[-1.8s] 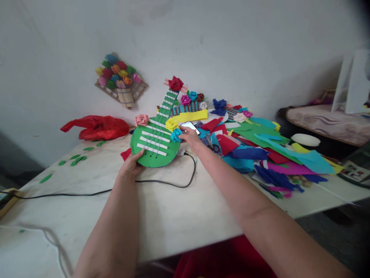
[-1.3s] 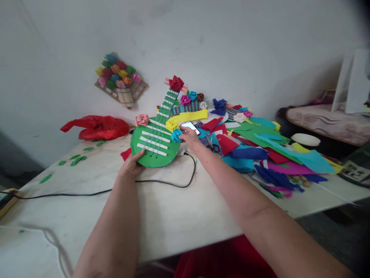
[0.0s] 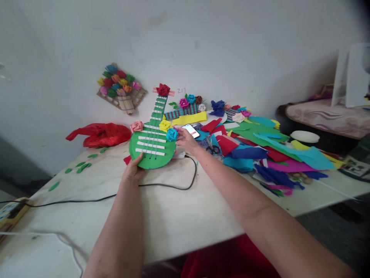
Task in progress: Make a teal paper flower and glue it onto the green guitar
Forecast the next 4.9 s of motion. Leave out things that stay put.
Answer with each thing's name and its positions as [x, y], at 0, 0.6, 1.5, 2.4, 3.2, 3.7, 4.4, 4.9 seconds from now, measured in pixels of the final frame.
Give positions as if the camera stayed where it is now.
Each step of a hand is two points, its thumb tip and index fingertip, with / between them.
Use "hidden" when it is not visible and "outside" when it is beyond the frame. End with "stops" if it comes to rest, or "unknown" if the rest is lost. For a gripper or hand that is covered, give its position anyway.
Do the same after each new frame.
green paper guitar with flowers: [153, 141] [151, 140] [129, 143] [121, 147] [114, 145] [112, 145] [116, 147] [116, 147]
stack of red paper squares: [127, 160] [127, 160] [127, 160] [127, 160] [139, 156] [137, 155] [145, 154] [145, 152]
left hand: [145, 153]/[142, 148] [144, 152]/[141, 147] [131, 151]/[125, 149] [121, 154]/[118, 152] [116, 151]/[115, 149] [112, 154]/[111, 151] [117, 155]/[116, 153] [119, 154]/[117, 152]
right hand: [176, 142]/[175, 129] [182, 140]/[181, 130] [183, 144]/[180, 141] [178, 149]/[174, 145] [146, 160]/[144, 160] [147, 150]/[144, 151] [151, 154]/[157, 150] [152, 153]/[154, 149]

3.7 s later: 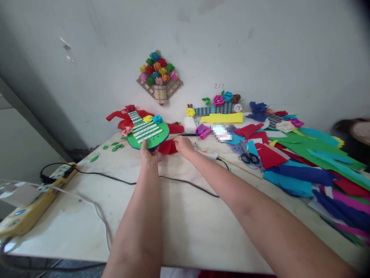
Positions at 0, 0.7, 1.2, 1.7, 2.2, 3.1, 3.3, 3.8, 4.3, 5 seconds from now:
green paper guitar with flowers: [146, 131] [149, 133] [150, 134] [151, 138] [153, 137] stops
white hot glue gun: [207, 154] [207, 154] [207, 154] [207, 154] [207, 154] [211, 156] [202, 155] [195, 147] [186, 141] [119, 162]
stack of red paper squares: [168, 146] [173, 146] [173, 144] [180, 139] [188, 130] [224, 123] [223, 124] [219, 125] [218, 125] [207, 132]
left hand: [145, 139]/[143, 136] [148, 141]/[147, 139] [150, 141]/[148, 138] [149, 141]/[143, 147] [152, 148]/[146, 148] [205, 159]/[209, 149] [210, 160]/[212, 156] [203, 152]/[205, 156] [194, 149]/[196, 151] [133, 161]/[136, 161]
right hand: [176, 143]/[172, 143] [178, 147]/[183, 144] [179, 147]/[181, 143] [189, 138]/[189, 135] [195, 133]/[198, 132] [227, 131]/[230, 132] [227, 131]/[230, 132] [223, 132]/[228, 133] [222, 132]/[226, 133] [213, 138]/[217, 138]

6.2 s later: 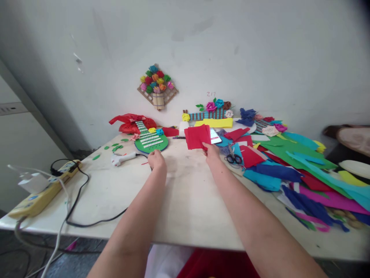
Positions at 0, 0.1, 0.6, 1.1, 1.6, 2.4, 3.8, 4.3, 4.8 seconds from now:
stack of red paper squares: [197, 137] [196, 138] [189, 144] [190, 151] [191, 153] [188, 148] [189, 151] [194, 147] [200, 146]
left hand: [159, 148]/[161, 150] [165, 144]/[167, 148] [174, 141]/[184, 142] [187, 148]/[186, 146] [190, 149]/[187, 147] [188, 147]/[186, 144] [187, 149]/[186, 147] [190, 151]/[190, 152] [189, 148]/[189, 154]
right hand: [203, 143]/[206, 143] [202, 144]/[205, 143] [197, 148]/[199, 147] [197, 147]/[198, 142] [199, 152]/[203, 151] [211, 143]/[206, 149] [198, 154]/[199, 155] [201, 150]/[201, 153] [206, 150]/[205, 151]

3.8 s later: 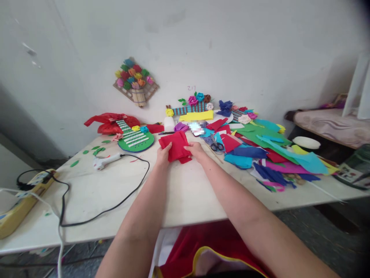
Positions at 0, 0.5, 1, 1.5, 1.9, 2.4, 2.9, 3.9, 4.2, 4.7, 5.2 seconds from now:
stack of red paper squares: [175, 145] [179, 139] [185, 138] [190, 137] [189, 137] [189, 137] [187, 138] [194, 142] stops
single red paper piece: [185, 160] [185, 160] [185, 160] [185, 160] [182, 157] [183, 157] [172, 147] [171, 147] [172, 148] [177, 145] [175, 144]
left hand: [173, 143]/[171, 142] [176, 145]/[176, 146] [175, 142]/[175, 148] [177, 152]/[168, 151] [176, 152]/[173, 153] [179, 153]/[174, 153] [169, 142]/[168, 143] [169, 140]/[167, 144] [169, 140]/[167, 146] [175, 143]/[173, 147] [174, 142]/[170, 147]
right hand: [183, 147]/[185, 148] [186, 143]/[186, 145] [190, 142]/[190, 144] [195, 141]/[194, 140] [194, 141]/[194, 140] [194, 140]/[193, 140] [193, 140]/[193, 140] [176, 146]/[178, 142] [176, 147]/[177, 145] [182, 144]/[182, 146] [181, 145]/[180, 141]

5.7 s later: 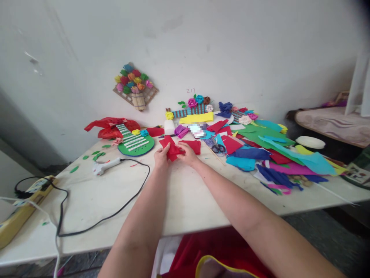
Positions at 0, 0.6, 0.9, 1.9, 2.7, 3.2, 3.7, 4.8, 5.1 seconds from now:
single red paper piece: [171, 148] [175, 149] [178, 147] [179, 153] [183, 161] stops
left hand: [170, 144]/[168, 147] [170, 143]/[171, 145] [176, 145]/[175, 144] [175, 147]/[175, 147] [181, 152]/[180, 153] [181, 152]/[180, 153] [180, 152]/[180, 152] stops
right hand: [178, 155]/[174, 146] [184, 148]/[182, 144] [186, 143]/[185, 146] [192, 139]/[187, 145] [188, 151]/[189, 149] [186, 152]/[189, 151] [186, 154]/[188, 152] [189, 152]/[186, 148] [190, 152]/[187, 149]

